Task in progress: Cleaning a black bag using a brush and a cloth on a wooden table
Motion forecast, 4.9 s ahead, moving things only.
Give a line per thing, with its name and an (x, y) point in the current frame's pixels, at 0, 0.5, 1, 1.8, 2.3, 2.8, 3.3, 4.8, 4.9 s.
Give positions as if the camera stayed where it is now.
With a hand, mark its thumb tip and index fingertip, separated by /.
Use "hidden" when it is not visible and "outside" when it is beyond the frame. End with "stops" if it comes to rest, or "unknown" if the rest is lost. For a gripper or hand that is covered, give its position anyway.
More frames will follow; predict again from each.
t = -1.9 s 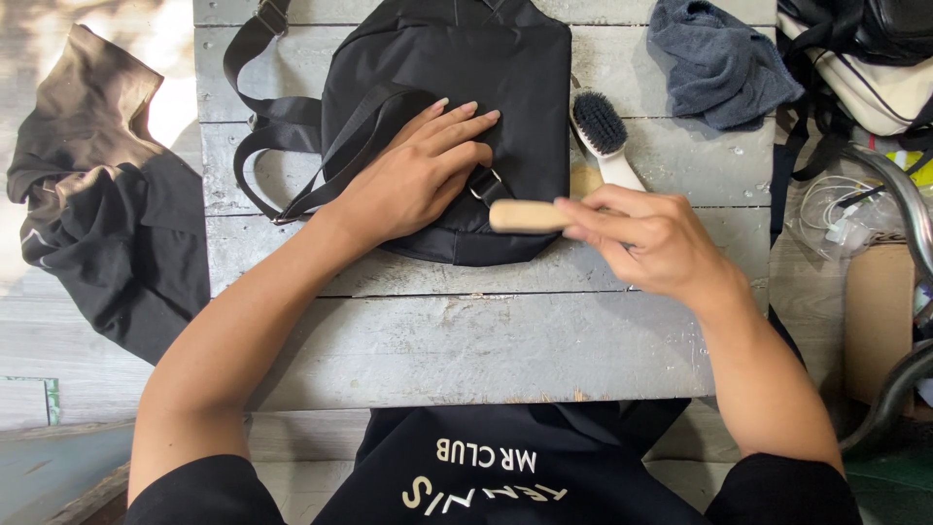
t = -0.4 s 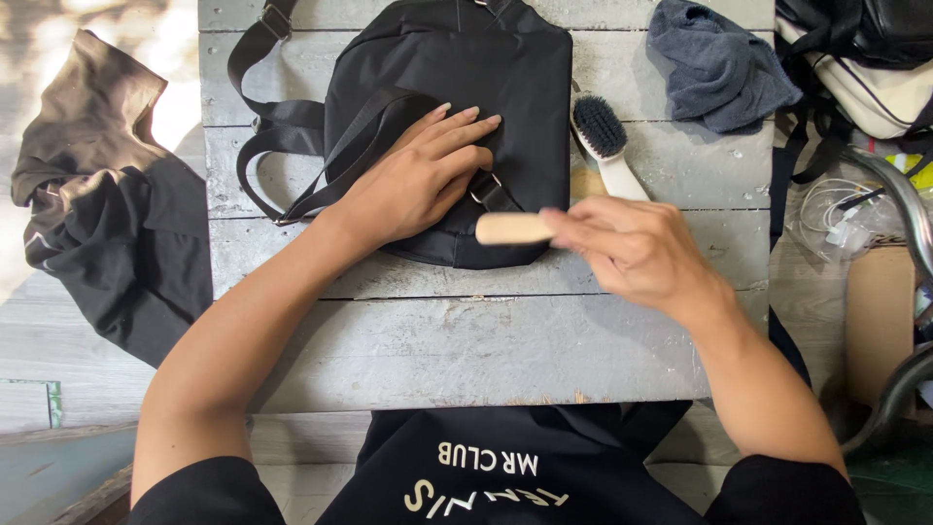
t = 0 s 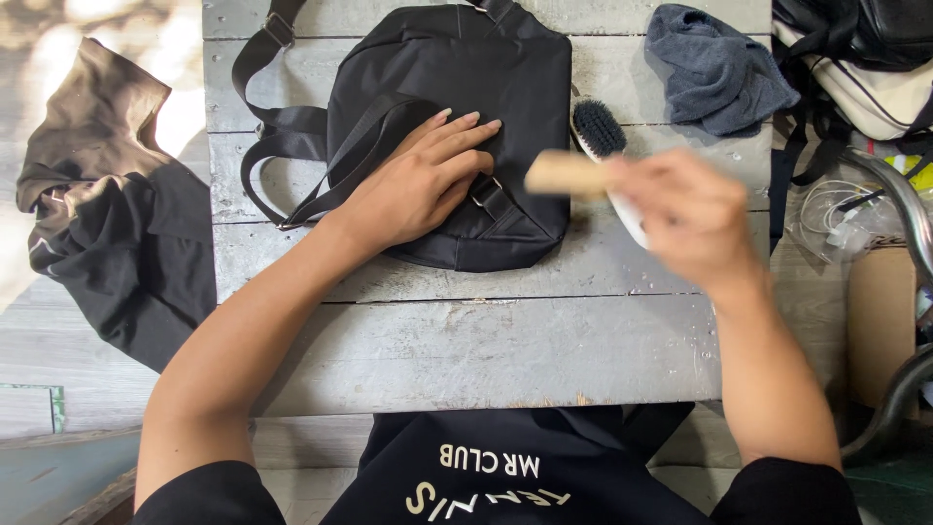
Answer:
wooden brush: (590, 175) (651, 95) (645, 120) (634, 131) stops
white and gray plastic brush: (611, 157) (611, 157) (611, 157) (626, 176) (565, 205) (552, 217) (554, 215) (543, 226) (543, 225)
right hand: (634, 183)/(605, 176) (654, 121)/(649, 101) (645, 133)/(671, 96) (610, 202)/(633, 176) (583, 208)/(563, 184) (579, 215)/(541, 215) (590, 208)/(542, 211) (588, 225)/(529, 221) (587, 224)/(528, 220)

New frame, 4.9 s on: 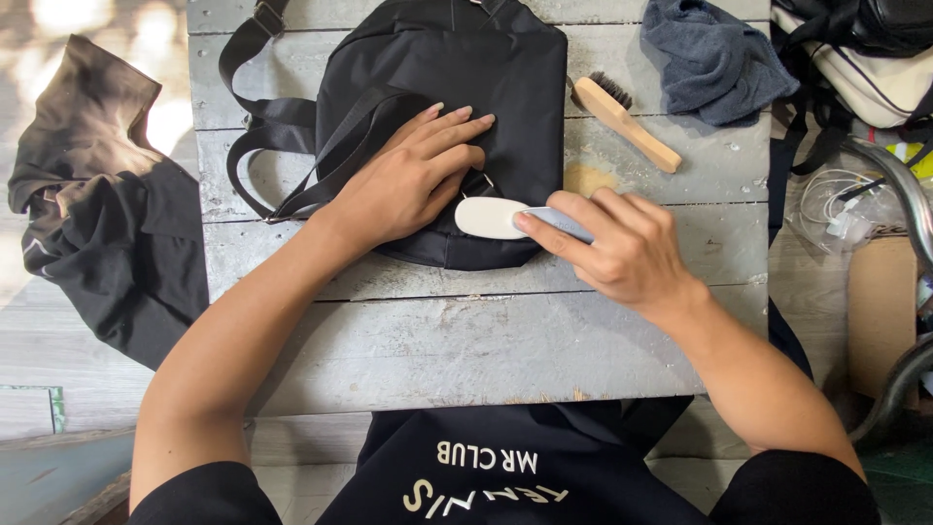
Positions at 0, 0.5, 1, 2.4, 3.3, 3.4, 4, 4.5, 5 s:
white and gray plastic brush: (532, 220) (525, 224) (541, 206) (555, 220) (679, 104) (677, 105) (648, 120) stops
blue-gray cloth: (717, 60) (717, 60) (717, 60) (717, 60) (717, 60) (717, 60) (696, 50) (585, 164) (507, 194)
right hand: (579, 218)/(519, 214) (554, 225)/(501, 218) (578, 198)/(522, 198) (582, 202)/(541, 213) (667, 126)/(667, 97) (669, 125)/(663, 104) (677, 84)/(731, 10) (573, 239)/(606, 166) (508, 266)/(498, 222)

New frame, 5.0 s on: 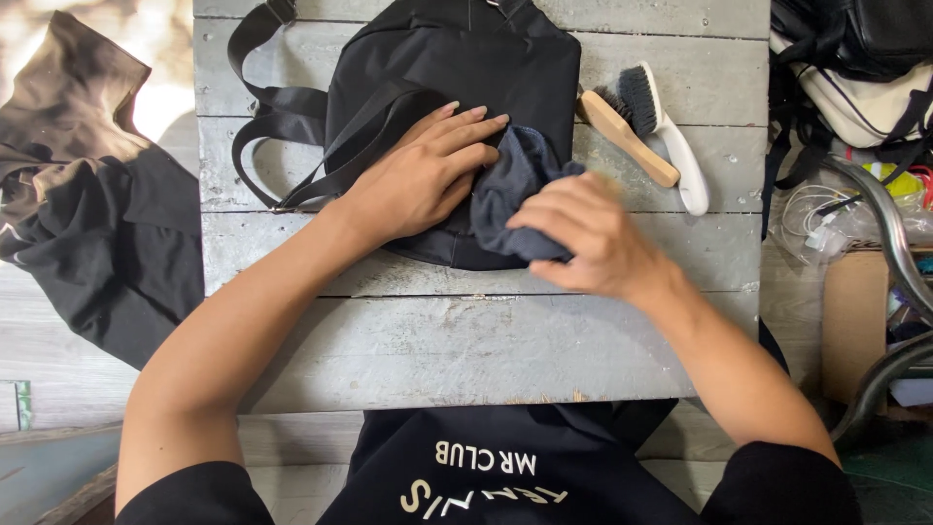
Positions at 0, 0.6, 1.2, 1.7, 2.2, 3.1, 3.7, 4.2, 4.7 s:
black backpack: (453, 128) (462, 134) (471, 138) (476, 138) (466, 151) (453, 157) (444, 167) (441, 205) (438, 213)
white and gray plastic brush: (665, 134) (665, 134) (665, 134) (665, 134) (665, 134) (665, 134) (717, 134) (735, 115) (604, 150)
blue-gray cloth: (525, 195) (519, 204) (536, 213) (707, 147) (719, 92) (733, 61) (716, 60) stops
left hand: (473, 172)/(495, 162) (478, 171)/(495, 163) (483, 182)/(503, 171) (506, 194)/(510, 174) (497, 215)/(492, 193) (536, 79)/(515, 45) (455, 89)/(460, 86) (473, 165)/(513, 123) (493, 166)/(490, 125)
right hand: (522, 267)/(512, 223) (514, 259)/(491, 231) (549, 261)/(530, 232) (774, 150)/(783, 104) (734, 83)/(768, 53) (724, 94)/(755, 38) (692, 168)/(704, 140) (712, 139)/(721, 122) (606, 169)/(591, 141)

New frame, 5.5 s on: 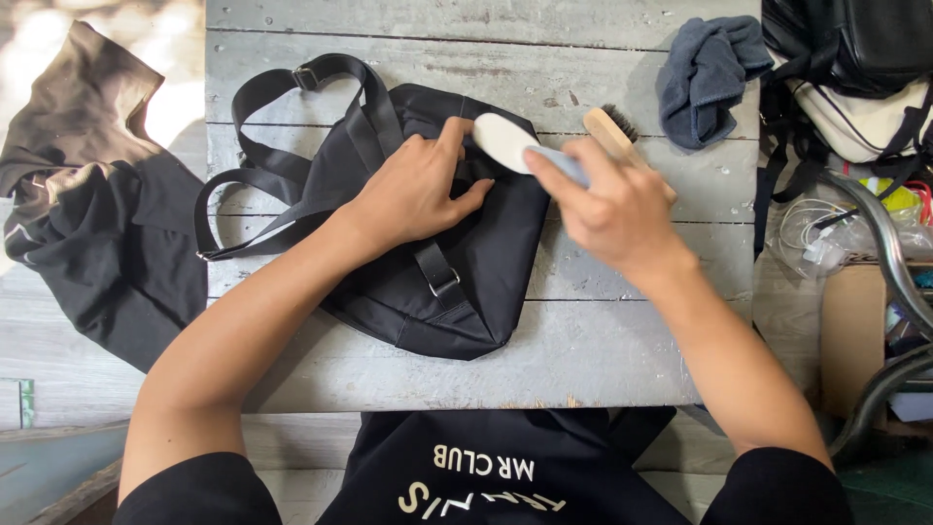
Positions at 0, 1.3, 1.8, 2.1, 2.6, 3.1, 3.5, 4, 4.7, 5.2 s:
black backpack: (429, 219) (428, 217) (427, 217) (428, 216) (427, 216) (428, 216) (430, 214) (431, 216) (432, 216) (447, 205)
white and gray plastic brush: (539, 159) (528, 173) (549, 167) (543, 167) (531, 166) (561, 159) (556, 172) (566, 194) (595, 161) (667, 115)
left hand: (479, 186)/(473, 129) (479, 191)/(474, 124) (477, 189)/(469, 135) (483, 193)/(464, 147) (480, 192)/(461, 149) (482, 192)/(461, 152) (484, 190)/(462, 150) (482, 189)/(464, 149) (484, 187)/(492, 137) (518, 293)/(537, 235)
right hand: (567, 173)/(526, 157) (573, 206)/(509, 171) (597, 180)/(536, 161) (590, 191)/(527, 167) (582, 185)/(518, 159) (599, 177)/(543, 140) (606, 203)/(537, 162) (621, 215)/(553, 181) (645, 181)/(597, 147) (670, 139)/(687, 88)

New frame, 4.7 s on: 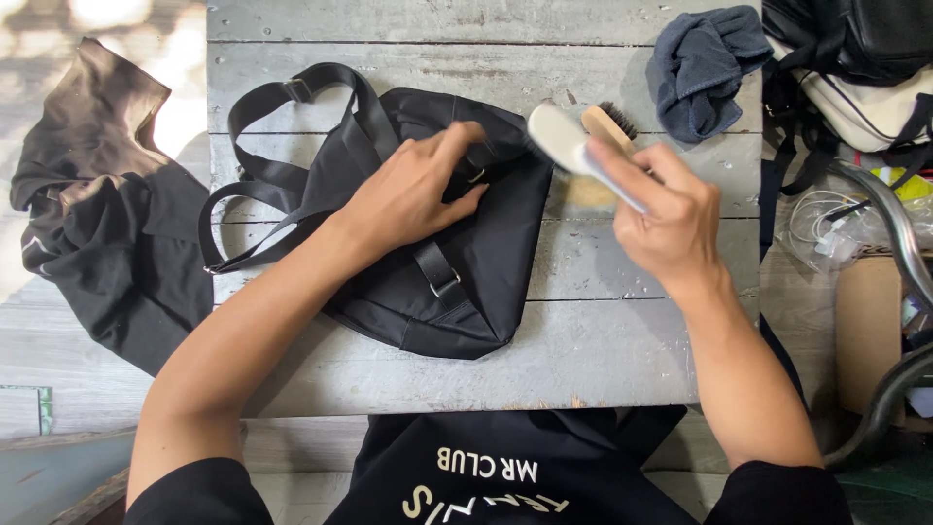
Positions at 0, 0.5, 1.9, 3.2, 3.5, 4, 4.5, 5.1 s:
black backpack: (427, 220) (438, 210) (438, 152) (440, 119) (436, 122) (437, 124) (449, 120) (463, 117)
wooden brush: (609, 128) (609, 128) (609, 128) (603, 158) (520, 212) (532, 190) (538, 201) (575, 173)
white and gray plastic brush: (589, 160) (662, 111) (658, 124) stops
left hand: (479, 190)/(483, 140) (512, 295)/(530, 236) (511, 288)/(503, 207) (473, 150)/(469, 100) (468, 143)/(473, 99) (469, 140)/(471, 98) (434, 146)/(419, 59) (437, 122)/(409, 53)
right hand: (641, 178)/(590, 146) (664, 136)/(679, 83) (626, 176)/(667, 159) (599, 174)/(613, 185) (538, 216)/(542, 229) (551, 201)/(556, 210) (542, 219)/(558, 227) (572, 192)/(590, 197)

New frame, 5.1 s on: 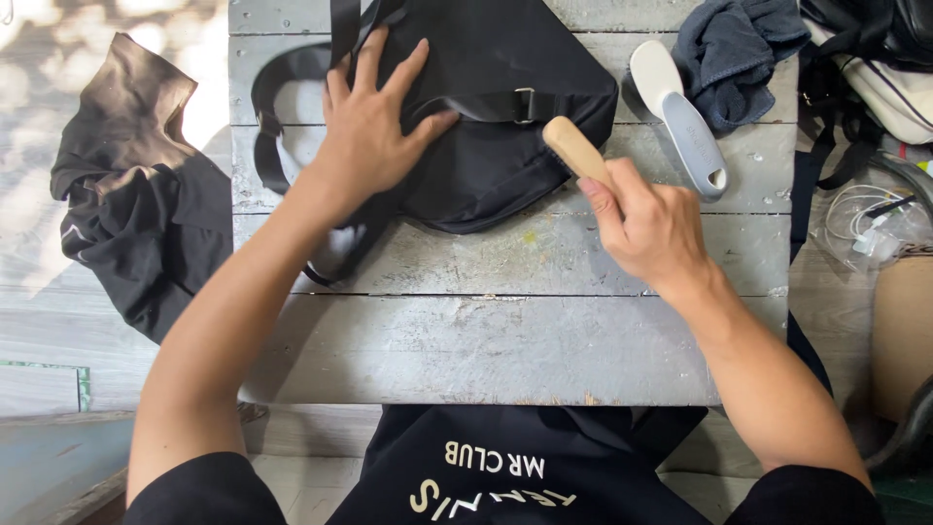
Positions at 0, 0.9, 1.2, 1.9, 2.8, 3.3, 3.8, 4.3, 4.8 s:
wooden brush: (590, 165) (530, 203) (599, 140) (487, 240) (652, 105) (608, 141) (533, 217) (517, 224) (539, 195)
left hand: (451, 113)/(424, 42) (462, 123)/(437, 58) stops
right hand: (589, 185)/(608, 190) (536, 225)/(526, 187) (600, 162)/(611, 119) (539, 254)/(479, 229) (643, 135)/(653, 87) (598, 170)/(607, 114) (559, 239)/(528, 201) (549, 227)/(508, 209) (559, 195)/(517, 170)

